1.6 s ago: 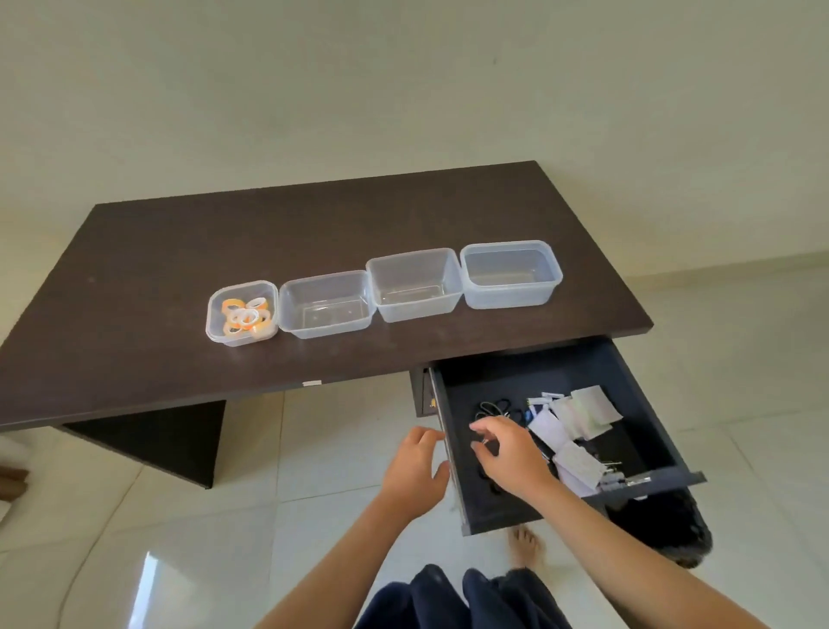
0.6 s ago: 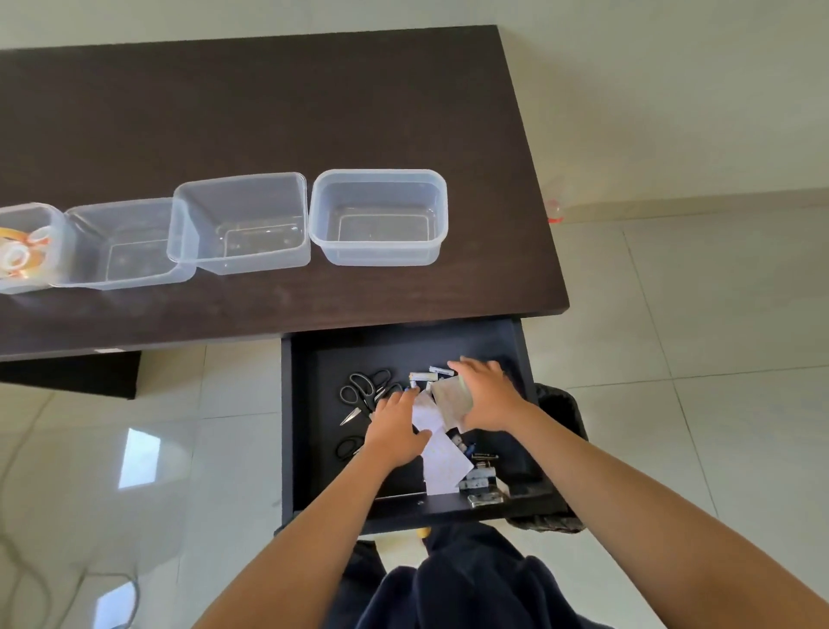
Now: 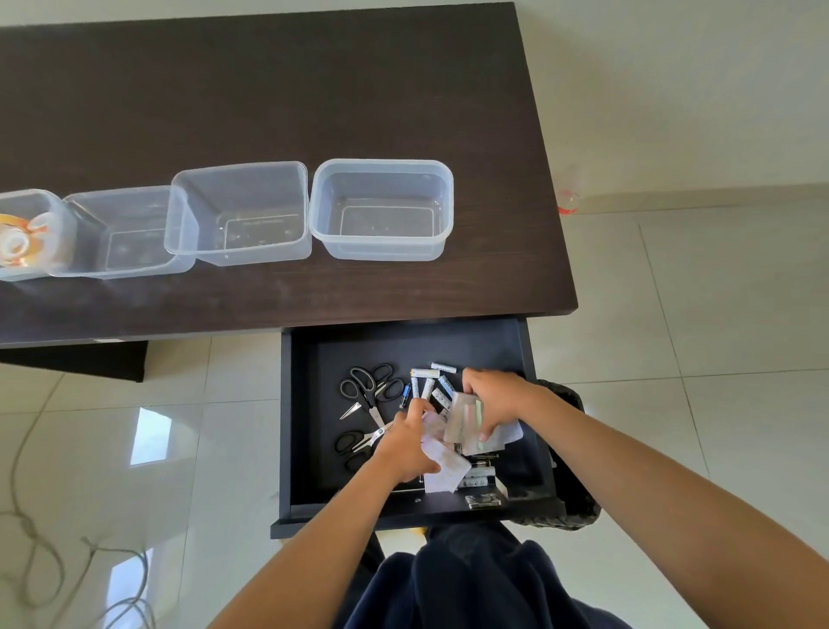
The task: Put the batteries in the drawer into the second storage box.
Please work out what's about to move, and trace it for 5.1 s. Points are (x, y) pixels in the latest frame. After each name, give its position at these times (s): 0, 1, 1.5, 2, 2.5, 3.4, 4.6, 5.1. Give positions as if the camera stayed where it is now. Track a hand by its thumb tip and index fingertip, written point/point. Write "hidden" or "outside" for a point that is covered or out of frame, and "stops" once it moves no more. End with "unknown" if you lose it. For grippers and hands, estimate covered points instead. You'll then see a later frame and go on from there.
bunch of mostly white batteries: (430, 384) (430, 384) (430, 384) (396, 445) (406, 453) (429, 466) (440, 473) (436, 472)
green sticky note pad: (466, 420) (478, 379) (492, 386) stops
purple sticky note pad: (433, 428) (348, 396) (341, 390) stops
peach patterned sticky note pad: (447, 462) (355, 426) (337, 426) stops
pale patterned sticky note pad: (439, 481) (357, 454) (351, 455) stops
left hand: (437, 469)/(431, 414) (354, 434)/(337, 391) (385, 424)/(380, 399) (397, 449)/(384, 420) (410, 450)/(395, 416) (427, 475)/(410, 408) (425, 486)/(424, 486) (420, 486)/(416, 484)
right hand: (482, 441)/(471, 396) (455, 360)/(473, 334) (454, 378)/(441, 361) (427, 406)/(426, 360) (438, 427)/(428, 403) (452, 457)/(441, 428) (435, 487)/(456, 482) (439, 485)/(447, 487)

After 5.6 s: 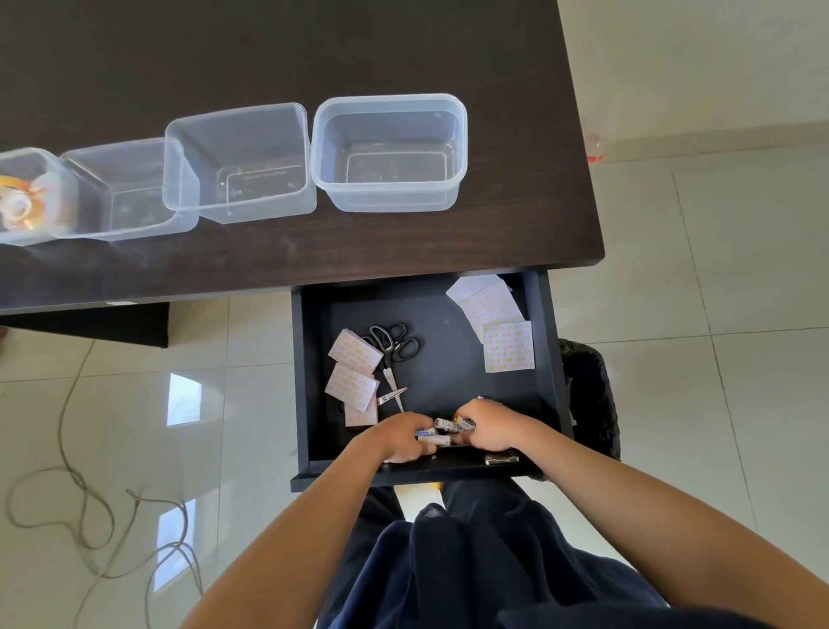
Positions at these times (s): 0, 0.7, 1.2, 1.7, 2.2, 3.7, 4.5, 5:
bunch of mostly white batteries: (443, 431) (400, 365) (153, 321) (35, 206) (90, 154) (124, 206) stops
left hand: (434, 446)/(432, 441) (378, 377)/(383, 374) (125, 337)/(127, 347) (10, 211)/(18, 225) (74, 160)/(70, 163) (181, 383)/(198, 365) (400, 443)/(392, 423) (408, 434)/(413, 424)
right hand: (454, 439)/(463, 440) (407, 378)/(428, 386) (159, 336)/(198, 343) (53, 222)/(71, 236) (101, 166)/(102, 176) (215, 380)/(215, 364) (499, 413)/(498, 406) (479, 421)/(466, 420)

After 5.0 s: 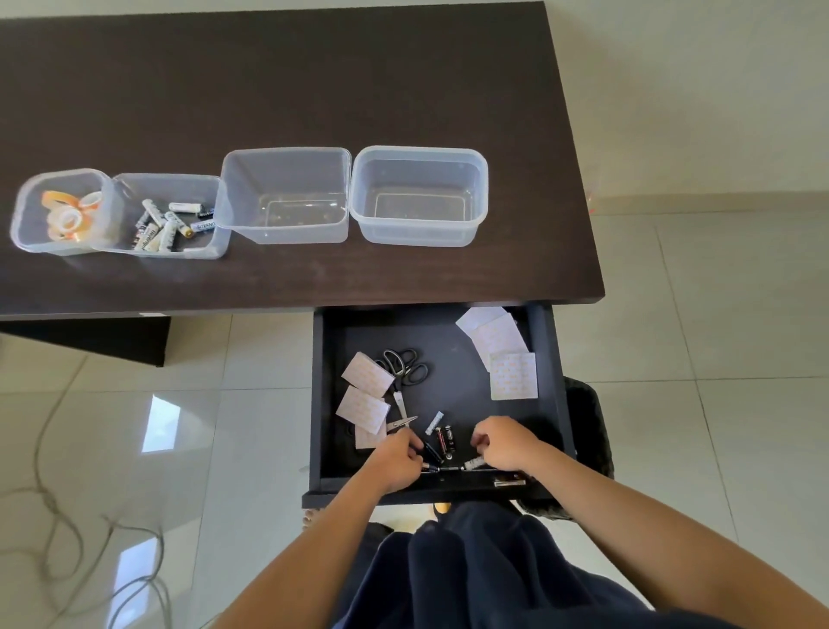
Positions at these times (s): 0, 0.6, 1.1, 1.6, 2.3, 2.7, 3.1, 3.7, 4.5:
small bunch of dark batteries: (446, 442) (454, 450) (464, 457) (469, 460) (485, 430) (476, 449) (474, 453) (490, 415) (449, 387)
small bunch of blue and white batteries: (429, 460) (432, 467) (430, 464) (433, 466) (435, 465) (432, 463) (436, 454) (437, 448) (369, 394)
left hand: (416, 457)/(421, 447) (421, 461)/(431, 445) (428, 468)/(435, 459) (433, 468)/(445, 459) (434, 471)/(441, 469) (437, 471)/(443, 467) (429, 456)/(450, 431) (435, 454)/(439, 435) (368, 395)/(364, 391)
right hand: (485, 446)/(472, 446) (470, 448)/(449, 435) (466, 456)/(461, 454) (468, 469)/(464, 465) (482, 438)/(476, 443) (461, 465)/(473, 466) (469, 470)/(475, 469) (485, 424)/(488, 433) (439, 397)/(442, 403)

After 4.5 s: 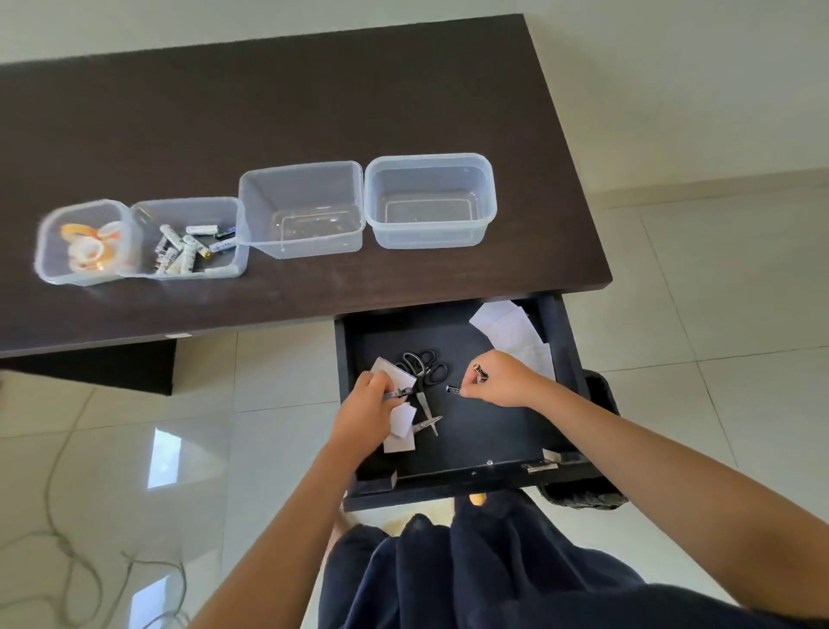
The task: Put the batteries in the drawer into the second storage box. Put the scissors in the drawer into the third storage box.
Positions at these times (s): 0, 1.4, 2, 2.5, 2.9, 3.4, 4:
small bunch of dark batteries: (471, 380) (185, 221) (189, 244) hidden hidden hidden hidden
small bunch of blue and white batteries: (394, 394) (147, 228) (159, 239) hidden hidden hidden hidden
left hand: (394, 395)/(389, 392) (137, 230)/(136, 229) (158, 237)/(167, 225) (199, 382)/(209, 362) (318, 419)/(322, 404) (413, 454)/(401, 453) (413, 425)/(382, 382)
right hand: (463, 390)/(466, 397) (173, 230)/(185, 239) (184, 230)/(187, 226) (228, 364)/(218, 359) (350, 405)/(345, 398) (506, 427)/(509, 432) (525, 449)/(537, 458)

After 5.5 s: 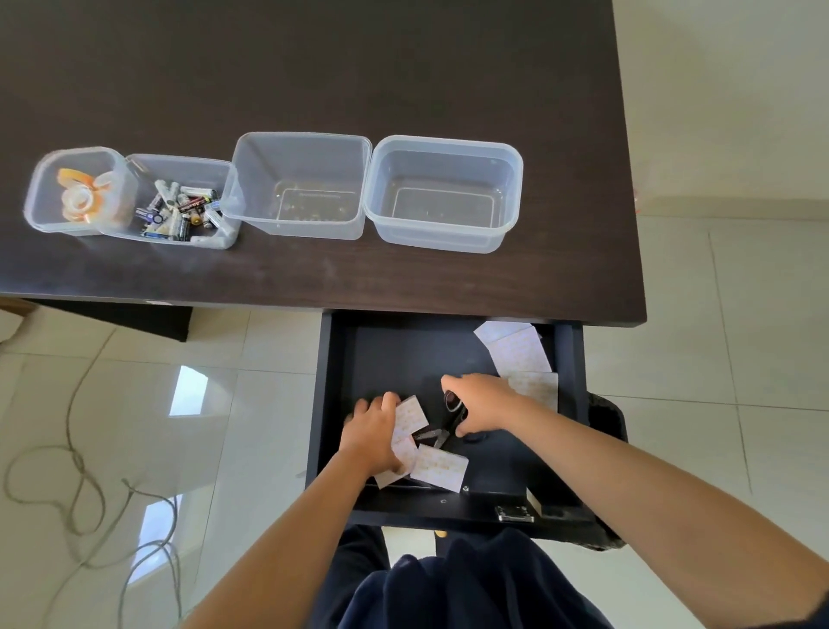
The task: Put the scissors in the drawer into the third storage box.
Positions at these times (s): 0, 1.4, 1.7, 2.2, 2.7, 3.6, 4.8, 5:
black-handled scissors bunch: (451, 412) (484, 430) (484, 429) (480, 431) (471, 417) (306, 229) (310, 187) (310, 191)
black-handled scissors: (397, 481) (397, 481) (397, 481) (393, 494) (356, 456) (156, 210) (293, 192) (293, 192)
purple sticky note pad: (409, 415) (430, 383) stops
peach patterned sticky note pad: (398, 458) (404, 408) (398, 411) stops
left hand: (407, 465)/(395, 400) (413, 427)/(390, 376) (404, 466)/(401, 444) (389, 475)/(396, 454) (381, 449)/(379, 430) (191, 242)/(195, 197) (257, 214)/(256, 118) (263, 211)/(254, 118)
right hand: (459, 433)/(453, 397) (479, 445)/(496, 420) (477, 445)/(495, 423) (476, 447)/(489, 422) (455, 434)/(475, 409) (292, 237)/(316, 195) (301, 191)/(320, 160) (304, 191)/(328, 150)

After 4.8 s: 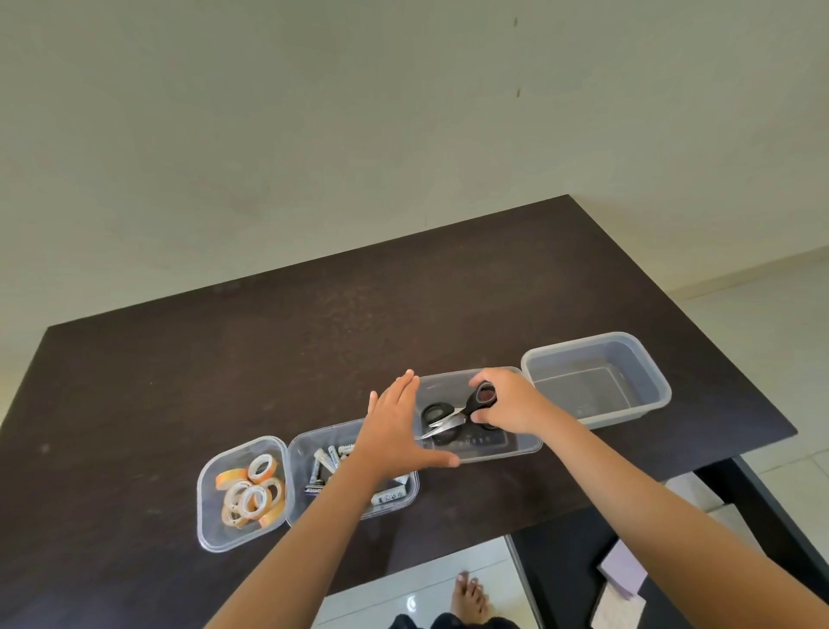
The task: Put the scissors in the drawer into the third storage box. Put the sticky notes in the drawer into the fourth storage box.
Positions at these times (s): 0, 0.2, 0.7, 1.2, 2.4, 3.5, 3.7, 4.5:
green sticky note pad: (734, 525) (734, 525) (734, 525) (734, 525) (724, 545) outside outside outside
green sticky note pad: (693, 492) (693, 492) (693, 492) (693, 492) (693, 492) (693, 492) (690, 499) (693, 533)
left hand: (458, 457)/(415, 371) (463, 452)/(414, 371) (468, 475)/(418, 403) outside/(503, 606) outside/(646, 620) outside/(725, 623) outside outside
right hand: (470, 418)/(469, 385) (472, 418)/(471, 375) (500, 409)/(497, 374) (568, 620)/(550, 569) (735, 572)/(695, 516) (755, 607)/(749, 575) (710, 538)/(696, 503) (734, 538)/(730, 530)

